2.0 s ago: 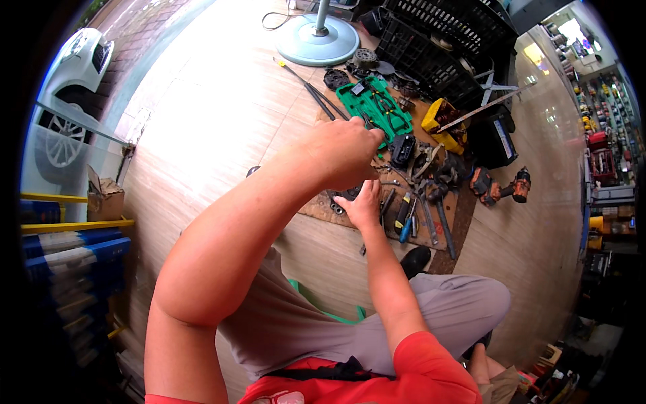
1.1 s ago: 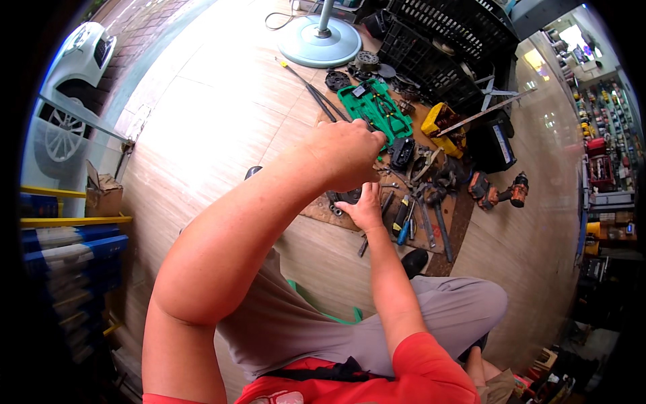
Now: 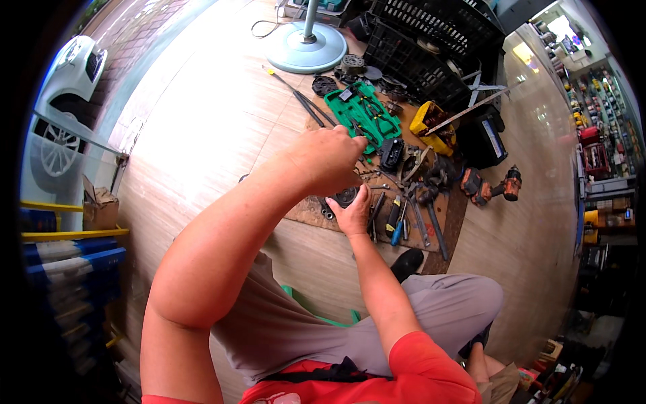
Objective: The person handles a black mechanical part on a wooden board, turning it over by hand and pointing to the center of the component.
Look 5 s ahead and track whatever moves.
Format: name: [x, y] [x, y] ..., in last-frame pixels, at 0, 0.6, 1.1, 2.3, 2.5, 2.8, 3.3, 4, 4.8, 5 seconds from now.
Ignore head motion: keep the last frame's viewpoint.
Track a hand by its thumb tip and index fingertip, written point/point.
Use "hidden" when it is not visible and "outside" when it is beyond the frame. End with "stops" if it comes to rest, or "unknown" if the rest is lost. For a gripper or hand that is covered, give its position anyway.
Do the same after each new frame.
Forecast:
black compressor with round pulley: [345, 197] [358, 198] [340, 188] stops
left hand: [353, 184]/[356, 147] [336, 177]/[342, 142] [330, 192]/[309, 162] [343, 201]/[325, 171] [344, 201]/[327, 172] unknown
right hand: [330, 200]/[360, 182] [407, 205]/[418, 176] [454, 196]/[465, 185] [444, 209]/[451, 186] unknown

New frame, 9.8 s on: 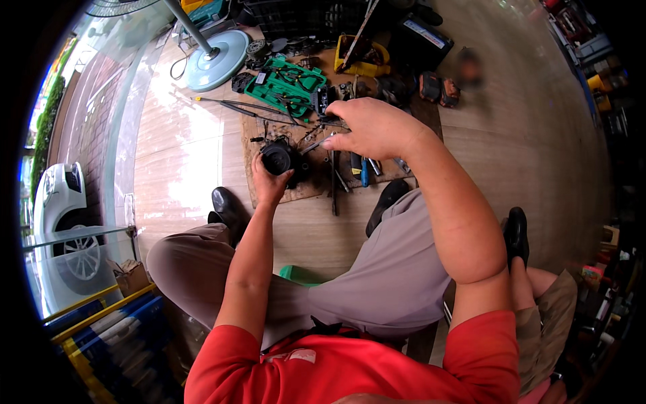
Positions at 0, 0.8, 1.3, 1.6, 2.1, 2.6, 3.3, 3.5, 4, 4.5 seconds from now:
right hand: [328, 146]/[334, 116] [330, 142]/[332, 116] [316, 148]/[322, 145] [289, 157]/[293, 145] [285, 152]/[290, 147] [284, 153]/[290, 147] [285, 152]/[291, 146] [284, 153]/[290, 148] [281, 169]/[283, 142] [282, 179]/[281, 141]

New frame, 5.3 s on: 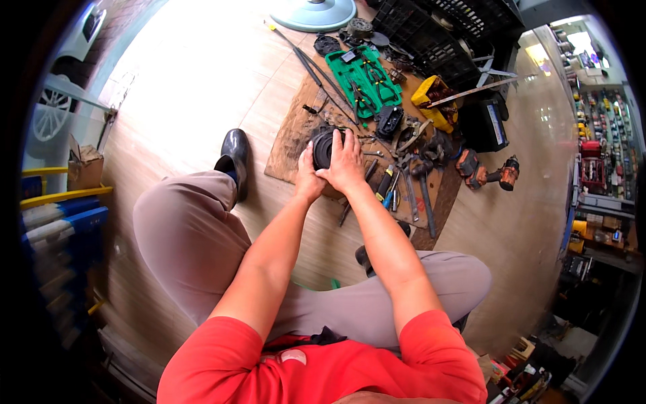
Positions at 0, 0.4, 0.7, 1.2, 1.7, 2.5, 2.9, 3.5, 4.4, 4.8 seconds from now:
left hand: [329, 171]/[310, 142] [342, 171]/[315, 146] [345, 171]/[319, 147] [345, 174]/[320, 150] stops
right hand: [321, 172]/[339, 130] [328, 177]/[336, 133] [331, 176]/[338, 134] [333, 178]/[340, 136] [340, 181]/[339, 134] [336, 181]/[336, 135] stops

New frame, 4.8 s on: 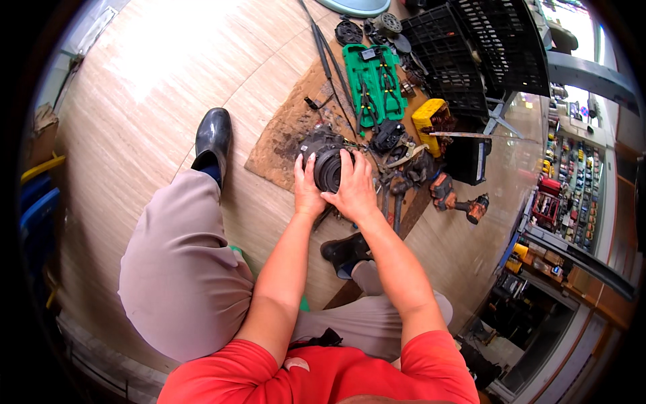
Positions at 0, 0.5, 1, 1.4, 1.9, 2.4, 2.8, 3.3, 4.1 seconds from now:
right hand: [328, 193]/[346, 149] [328, 194]/[345, 149] [326, 194]/[348, 148] [332, 188]/[352, 172] [328, 191]/[338, 184] [329, 190]/[339, 185] [329, 190]/[339, 184] [328, 191]/[338, 184] [353, 170]/[359, 165]

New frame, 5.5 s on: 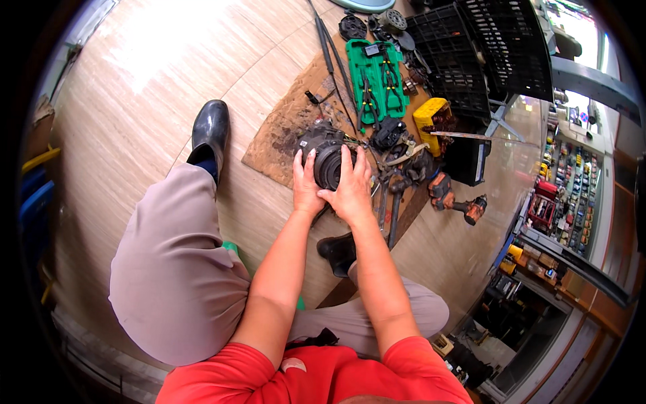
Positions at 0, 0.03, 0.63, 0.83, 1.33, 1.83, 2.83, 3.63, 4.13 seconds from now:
right hand: [321, 193]/[347, 147] [322, 193]/[347, 147] [326, 191]/[347, 147] [326, 191]/[347, 146] [324, 190]/[349, 147] [324, 191]/[339, 146] [325, 193]/[342, 145] [375, 260]/[387, 223] [371, 267]/[384, 227]

